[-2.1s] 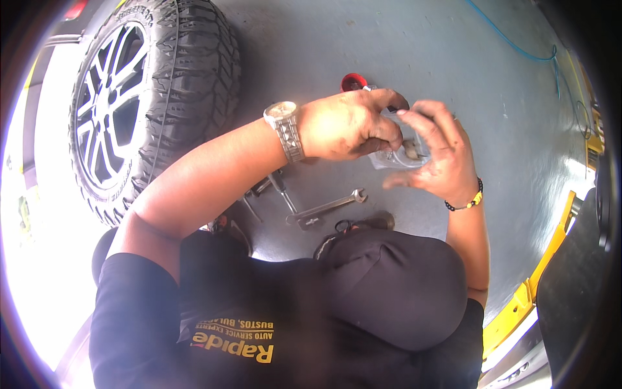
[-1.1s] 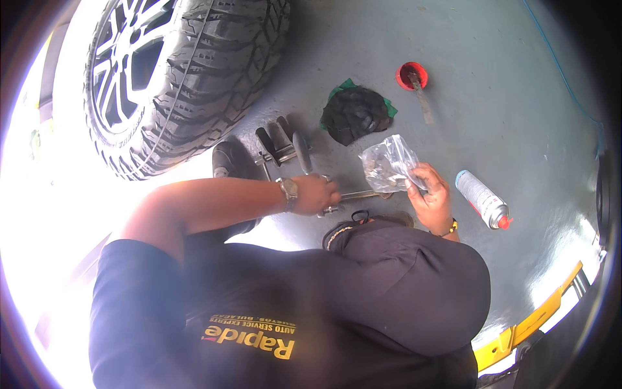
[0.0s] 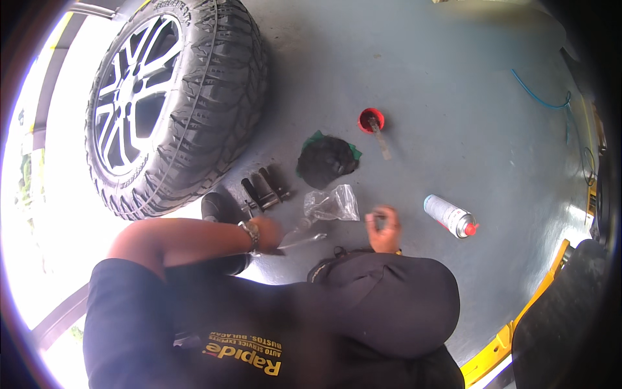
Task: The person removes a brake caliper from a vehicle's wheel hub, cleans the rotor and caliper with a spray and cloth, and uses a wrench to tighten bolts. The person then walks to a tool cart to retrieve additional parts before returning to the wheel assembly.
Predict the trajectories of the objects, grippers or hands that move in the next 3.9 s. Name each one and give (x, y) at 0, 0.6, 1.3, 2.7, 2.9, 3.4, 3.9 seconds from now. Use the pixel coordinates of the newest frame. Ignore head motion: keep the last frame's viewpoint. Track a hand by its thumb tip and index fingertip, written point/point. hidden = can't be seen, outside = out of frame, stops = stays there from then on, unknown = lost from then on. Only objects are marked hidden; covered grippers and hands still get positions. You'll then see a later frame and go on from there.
green cleaning cloth: (327, 159) (327, 153) (369, 12) outside outside (426, 18) (439, 34)
spray can with red nozzle: (450, 216) (452, 203) (418, 135) hidden hidden hidden (396, 211)
silver combination wrench: (299, 242) (300, 268) hidden hidden hidden hidden hidden
silver ratchet wrench: (290, 234) (274, 220) stops
left hand: (280, 254)/(272, 238) (326, 172)/(328, 155) (352, 4)/outside outside outside outside (415, 8)/(439, 8)
right hand: (368, 217)/(380, 204) (444, 199)/(486, 210) (432, 118)/(468, 0) unknown

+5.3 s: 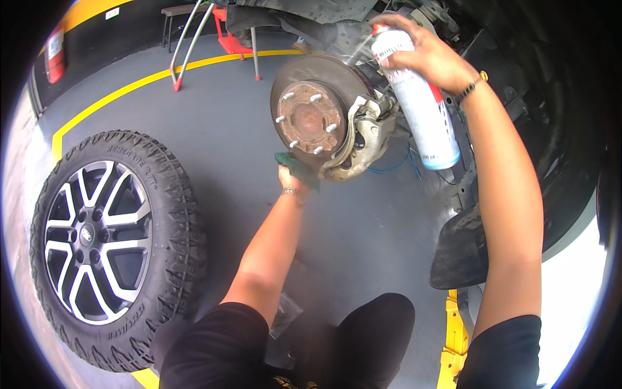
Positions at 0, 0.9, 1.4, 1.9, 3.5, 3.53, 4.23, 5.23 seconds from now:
green cleaning cloth: (298, 169) (321, 178) (319, 181) (320, 182) (296, 182) (293, 180) (289, 178) (288, 178)
spray can with red nozzle: (416, 97) (422, 183) (410, 214) (384, 238) (339, 257) (337, 257) (334, 251) (315, 237)
left hand: (286, 152)/(302, 141) (296, 158)/(312, 147) (292, 162)/(308, 153) (288, 159)/(306, 151) (284, 170)/(294, 158) (281, 169)/(292, 157) (278, 159)/(291, 149) (270, 161)/(291, 150)
right hand: (390, 63)/(375, 25) (412, 155)/(422, 115) (397, 204)/(415, 158) (372, 231)/(395, 194) (338, 269)/(378, 229) (336, 268)/(376, 228) (331, 257)/(357, 228) (307, 236)/(320, 208)

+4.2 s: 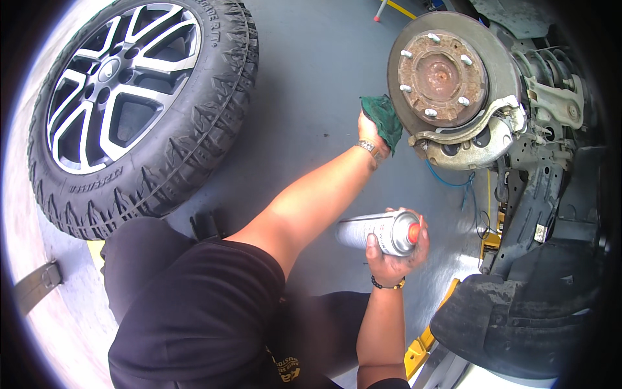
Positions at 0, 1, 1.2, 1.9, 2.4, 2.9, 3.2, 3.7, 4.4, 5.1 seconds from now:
green cleaning cloth: (383, 121) (383, 121) (383, 122) (389, 136) (330, 138) stops
spray can with red nozzle: (380, 232) (365, 202) (370, 200) (383, 213) (388, 219) (386, 220) (384, 224) (386, 232) (385, 226) (401, 212)
left hand: (369, 99)/(388, 98) (360, 95)/(387, 99) (360, 96)/(388, 100) (376, 116)/(385, 121) (369, 99)/(357, 71) (441, 72)/(439, 46) (448, 65)/(441, 50) (418, 44)/(400, 53) (450, 76)/(440, 46) (454, 63)/(443, 45)
right hand: (370, 236)/(424, 227) (357, 195)/(394, 175) (359, 191)/(398, 172) (377, 206)/(424, 194) (379, 215)/(425, 202) (375, 218)/(418, 204) (372, 222)/(416, 208) (374, 229)/(418, 216) (376, 217)/(430, 206) (394, 202)/(448, 193)

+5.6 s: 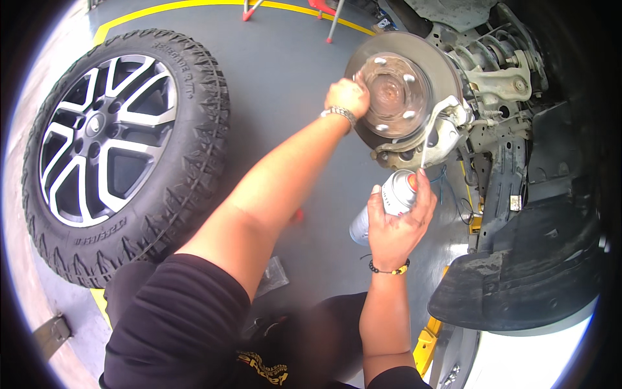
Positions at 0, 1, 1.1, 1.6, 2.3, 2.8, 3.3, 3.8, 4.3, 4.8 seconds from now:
green cleaning cloth: (305, 167) (305, 167) (305, 167) (305, 167) (305, 167) (305, 167) (297, 164) (294, 166) (295, 184) (298, 195)
spray can with red nozzle: (385, 206) (389, 218) (412, 195) (413, 165) (449, 215) (442, 232) (406, 257) (394, 261) (387, 259) (388, 256)
left hand: (365, 77)/(359, 99) (401, 98)/(397, 70) (401, 98)/(396, 72) (364, 79)/(351, 97) (304, 146)/(293, 156) (306, 162)/(293, 163) (284, 177)/(282, 172) (290, 178)/(293, 168) (286, 191)/(294, 181) (290, 201)/(297, 198)
right hand: (376, 196)/(417, 174) (382, 202)/(428, 174) (403, 178)/(446, 145) (408, 159)/(443, 119) (448, 199)/(486, 178) (433, 219)/(467, 197) (393, 254)/(427, 219) (381, 265)/(407, 235) (375, 266)/(396, 236) (375, 264)/(395, 234)

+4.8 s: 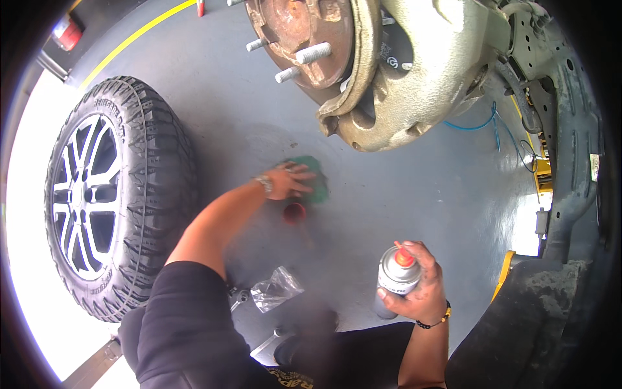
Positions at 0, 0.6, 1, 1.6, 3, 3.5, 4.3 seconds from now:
green cleaning cloth: (306, 179) (267, 136) (283, 187) (265, 199) (313, 172) (310, 183) (415, 125)
spray can with red nozzle: (396, 279) (376, 272) (393, 292) (367, 343) (375, 293) (272, 370) outside
red cup with brush: (294, 213) (294, 213) (285, 220) (292, 250) stops
left hand: (297, 189)/(306, 182) (286, 152)/(288, 138) (270, 200)/(285, 198) (265, 194)/(273, 182) (300, 185)/(313, 177) (276, 199)/(295, 190) (345, 172)/(376, 156)
right hand: (380, 288)/(405, 244) (362, 280)/(382, 235) (374, 295)/(401, 251) (350, 347)/(381, 308) (360, 303)/(377, 258) (281, 384)/(239, 368) outside

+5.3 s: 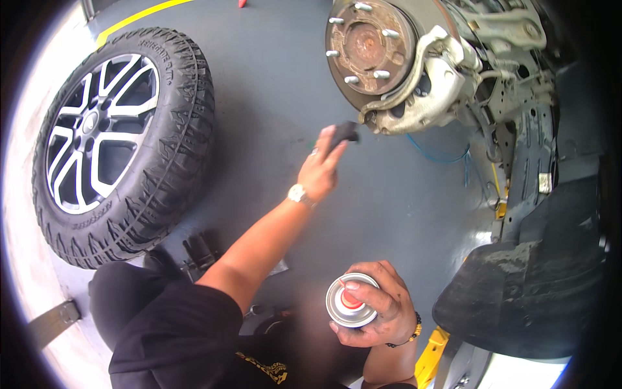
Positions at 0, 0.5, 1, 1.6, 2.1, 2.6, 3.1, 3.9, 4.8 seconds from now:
clear plastic parts bag: (279, 266) (279, 266) (279, 266) (279, 266) (279, 266) (264, 264) hidden hidden hidden
green cleaning cloth: (342, 135) (358, 144) (357, 137) (343, 135) (239, 182) (255, 275) (181, 307) stops
spray can with red nozzle: (352, 301) (335, 276) (339, 276) (344, 283) (391, 258) (347, 231) (344, 252) stops
silver combination wrench: (237, 322) (237, 322) (237, 322) (237, 322) (237, 322) (237, 322) (237, 322) (243, 291) (200, 257)
silver ratchet wrench: (214, 275) (214, 275) (214, 275) (214, 275) (214, 275) (215, 275) (215, 275) (231, 297) (201, 260)
left hand: (331, 161)/(349, 141) (353, 170)/(369, 144) (345, 156)/(358, 128) (355, 158)/(357, 135) (254, 169)/(258, 165) (267, 263)/(263, 254) (205, 286)/(202, 285) (236, 307)/(224, 306) (208, 275)/(192, 260)
right hand: (334, 319)/(343, 286) (322, 299)/(328, 258) (323, 296)/(336, 259) (331, 300)/(357, 260) (405, 267)/(468, 225) (349, 241)/(387, 214) (351, 274)/(374, 264) (249, 298)/(247, 294) (272, 239)/(291, 217)

